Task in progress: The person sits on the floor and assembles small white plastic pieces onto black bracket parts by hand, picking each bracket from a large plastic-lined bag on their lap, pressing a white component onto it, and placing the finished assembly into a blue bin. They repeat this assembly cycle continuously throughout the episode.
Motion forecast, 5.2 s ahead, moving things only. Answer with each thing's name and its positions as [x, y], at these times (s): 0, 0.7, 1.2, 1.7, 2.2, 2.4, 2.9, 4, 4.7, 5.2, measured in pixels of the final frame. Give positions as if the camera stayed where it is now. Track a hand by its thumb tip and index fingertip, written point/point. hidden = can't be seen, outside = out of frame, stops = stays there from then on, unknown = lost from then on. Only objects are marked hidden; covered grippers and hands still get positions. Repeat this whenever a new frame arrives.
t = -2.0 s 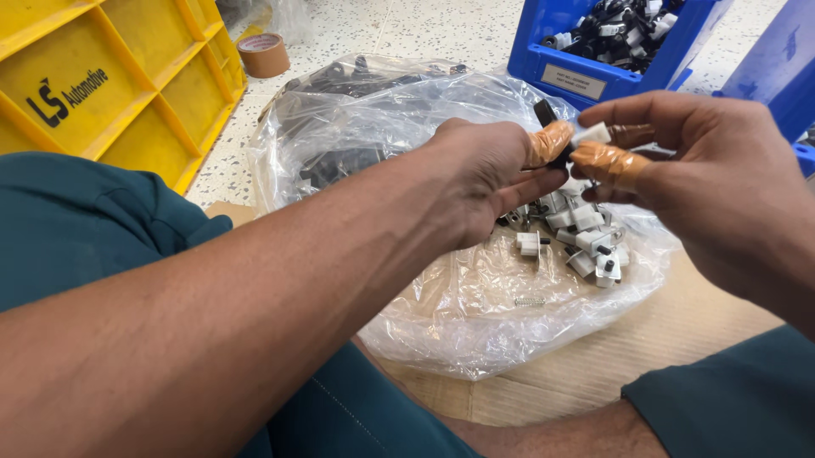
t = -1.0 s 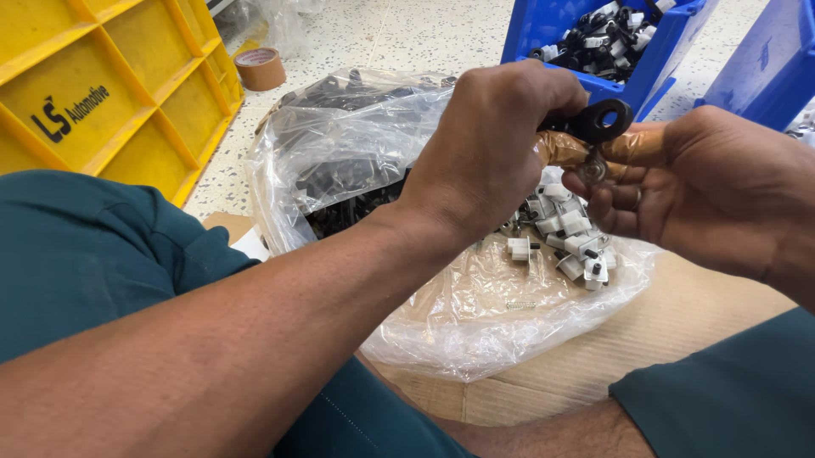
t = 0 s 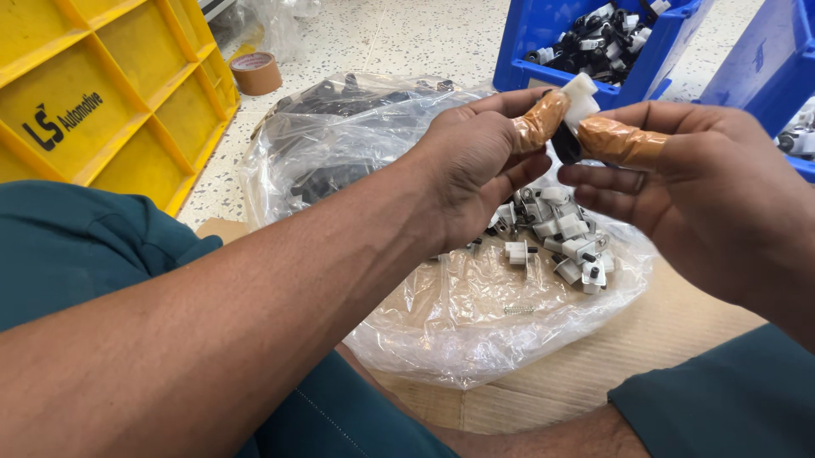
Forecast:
black rubber bracket: [565, 140] [568, 166] [595, 148] [611, 170] [597, 195] [561, 135] [574, 142] [613, 158] hidden hidden
white plastic switch: [579, 98] [571, 138] [609, 121] [625, 140] [615, 172] [582, 116] [536, 115] [582, 113] hidden hidden
left hand: [544, 124]/[561, 98] [566, 126]/[585, 144] [582, 102]/[596, 120] [605, 113]/[619, 136] [599, 145]/[607, 169] [557, 85]/[565, 137] [567, 128]/[574, 143] [597, 127]/[602, 143] [492, 98]/[466, 111] [365, 207]/[353, 213]
right hand: [611, 127]/[587, 128] [627, 100]/[584, 130] [640, 108]/[593, 101] [636, 86]/[596, 90] [613, 110]/[576, 122] [604, 110]/[573, 124] [596, 97]/[562, 126] [618, 104]/[575, 109] outside [505, 228]/[480, 195]

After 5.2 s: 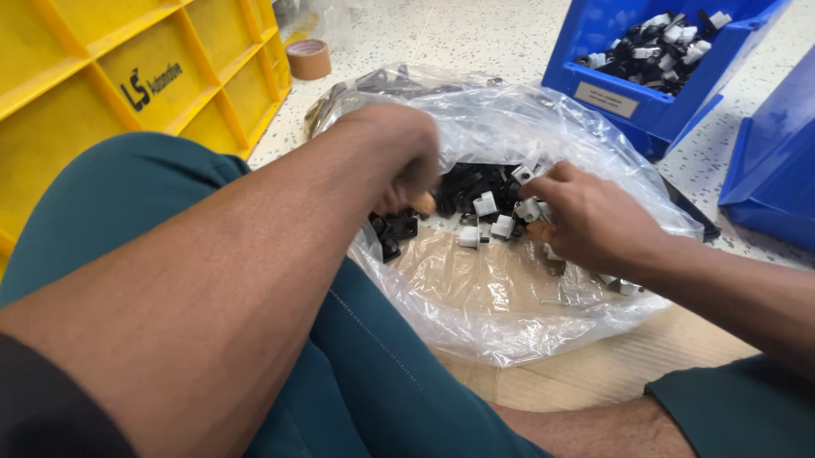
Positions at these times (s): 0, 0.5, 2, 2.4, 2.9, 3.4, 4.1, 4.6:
black rubber bracket: hidden hidden hidden hidden [567, 175] [595, 145] [633, 120] [604, 159]
white plastic switch: hidden hidden [590, 196] [592, 184] [599, 161] [629, 140] [627, 158] [626, 126]
left hand: [402, 195]/[390, 199] [385, 200]/[389, 191] [395, 215]/[395, 214] [412, 202]/[416, 187] [553, 163]/[565, 179] [590, 135]/[593, 133] [590, 119]/[636, 92] [587, 139]/[598, 146]
right hand: [539, 228]/[516, 193] [518, 224]/[507, 202] [583, 210]/[573, 191] [587, 190]/[577, 177] [609, 189]/[601, 148] [634, 158]/[622, 127] [651, 139]/[612, 140] [632, 144]/[626, 118]

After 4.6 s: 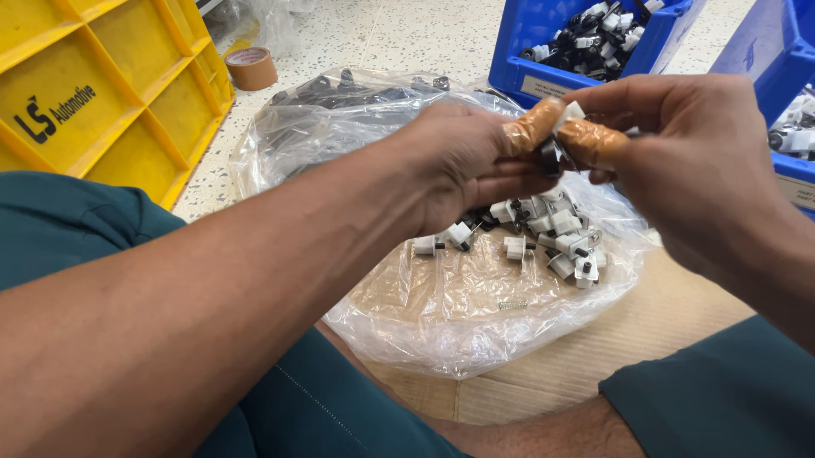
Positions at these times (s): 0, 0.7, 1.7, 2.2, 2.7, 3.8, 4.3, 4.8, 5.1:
black rubber bracket: [551, 153] [562, 144] [564, 162] [580, 174] [575, 186] [580, 150] [598, 163] [579, 172] hidden
white plastic switch: [569, 118] [561, 116] [581, 139] [595, 147] [595, 163] [545, 116] [573, 122] [554, 133] hidden
left hand: [532, 135]/[545, 140] [536, 118]/[544, 115] [555, 119]/[563, 131] [574, 124]/[584, 144] [578, 132]/[577, 155] [545, 125]/[571, 147] [577, 143]/[593, 149] [554, 155]/[546, 161] [420, 138]/[416, 141]
right hand: [576, 136]/[569, 111] [600, 126]/[560, 131] [609, 135]/[571, 120] [610, 87]/[567, 102] [590, 98]/[562, 114] [599, 119]/[573, 122] [600, 112]/[570, 108] [599, 138]/[562, 137] [621, 43]/[609, 27]

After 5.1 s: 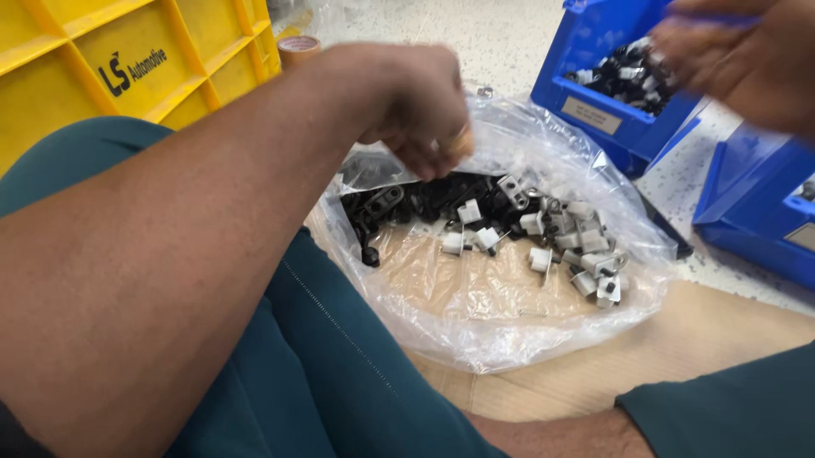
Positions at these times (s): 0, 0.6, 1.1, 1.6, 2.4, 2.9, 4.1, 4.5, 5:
black rubber bracket: [369, 252] [367, 247] [512, 207] [537, 175] [592, 144] [645, 141] [617, 162] [615, 208] [626, 173]
white plastic switch: [486, 239] [505, 269] [650, 196] [622, 179] [630, 161] [637, 179] [623, 127] [625, 178] [642, 145]
left hand: [461, 142]/[455, 144] [369, 241]/[372, 230] [498, 177]/[494, 179] [545, 177]/[552, 189] [567, 165]/[581, 157] [611, 160]/[624, 138] [601, 140]/[601, 129] [610, 160]/[624, 186] [609, 126]/[628, 149]
right hand: [665, 78]/[655, 62] [496, 288]/[499, 256] [643, 201]/[623, 198] [629, 208]/[621, 176] [644, 189]/[628, 156] [657, 166]/[613, 163] [655, 160]/[619, 166] [660, 140]/[625, 148] [659, 146]/[623, 134]

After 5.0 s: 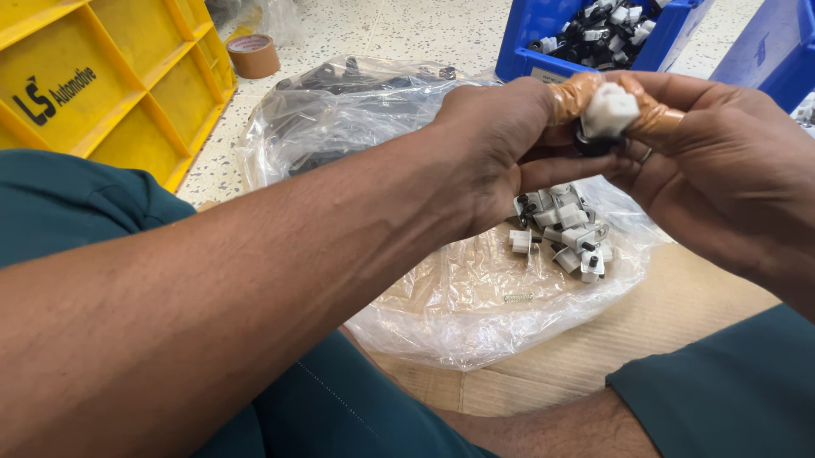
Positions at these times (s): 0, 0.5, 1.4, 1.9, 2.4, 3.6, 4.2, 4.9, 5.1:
black rubber bracket: [596, 141] [613, 158] hidden hidden [606, 162] hidden hidden hidden hidden
white plastic switch: [609, 111] [626, 128] [577, 118] [553, 113] [579, 115] hidden hidden hidden hidden
black rubber bracket: hidden hidden hidden hidden hidden [343, 256] [487, 148] [528, 113] [540, 103]
white plastic switch: [521, 240] [521, 240] [521, 240] [521, 240] [521, 240] [515, 232] [531, 187] [563, 134] [577, 113]
left hand: [575, 94]/[597, 116] [603, 106]/[610, 129] [595, 91]/[580, 126] [563, 121]/[574, 141] [596, 127]/[603, 147] [352, 255]/[364, 236] [490, 136]/[506, 149] [531, 141]/[526, 138] [544, 137]/[542, 116]
right hand: [629, 108]/[592, 100] [627, 87]/[591, 94] [614, 108]/[585, 118] [600, 132]/[577, 128] [605, 106]/[572, 103] [513, 248]/[520, 233] [534, 182]/[524, 176] [573, 171]/[566, 126] [590, 135]/[581, 107]

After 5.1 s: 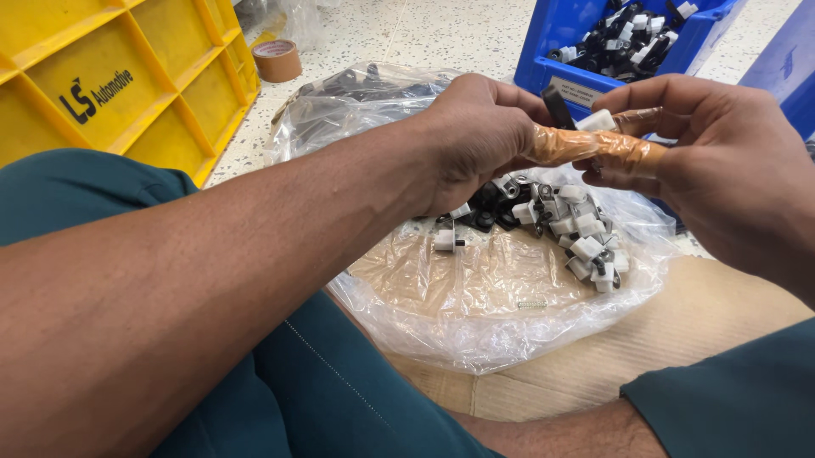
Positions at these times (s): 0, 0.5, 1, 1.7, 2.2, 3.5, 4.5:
black rubber bracket: [559, 112] [573, 101] [606, 101] [580, 127] [560, 173] [610, 162] hidden
white plastic switch: [596, 123] [607, 110] [605, 132] [598, 80] [580, 147] [624, 138] [542, 107]
left hand: [562, 146]/[561, 124] [560, 119]/[577, 112] [557, 106]/[567, 78] [557, 114]/[576, 88] [570, 107]/[572, 142] [609, 113]/[611, 131] [574, 125]/[572, 133]
right hand: [608, 145]/[600, 117] [622, 130]/[599, 100] [637, 107]/[610, 102] [618, 111]/[605, 97] [627, 119]/[589, 117] [643, 73]/[591, 95] [621, 104]/[578, 130]

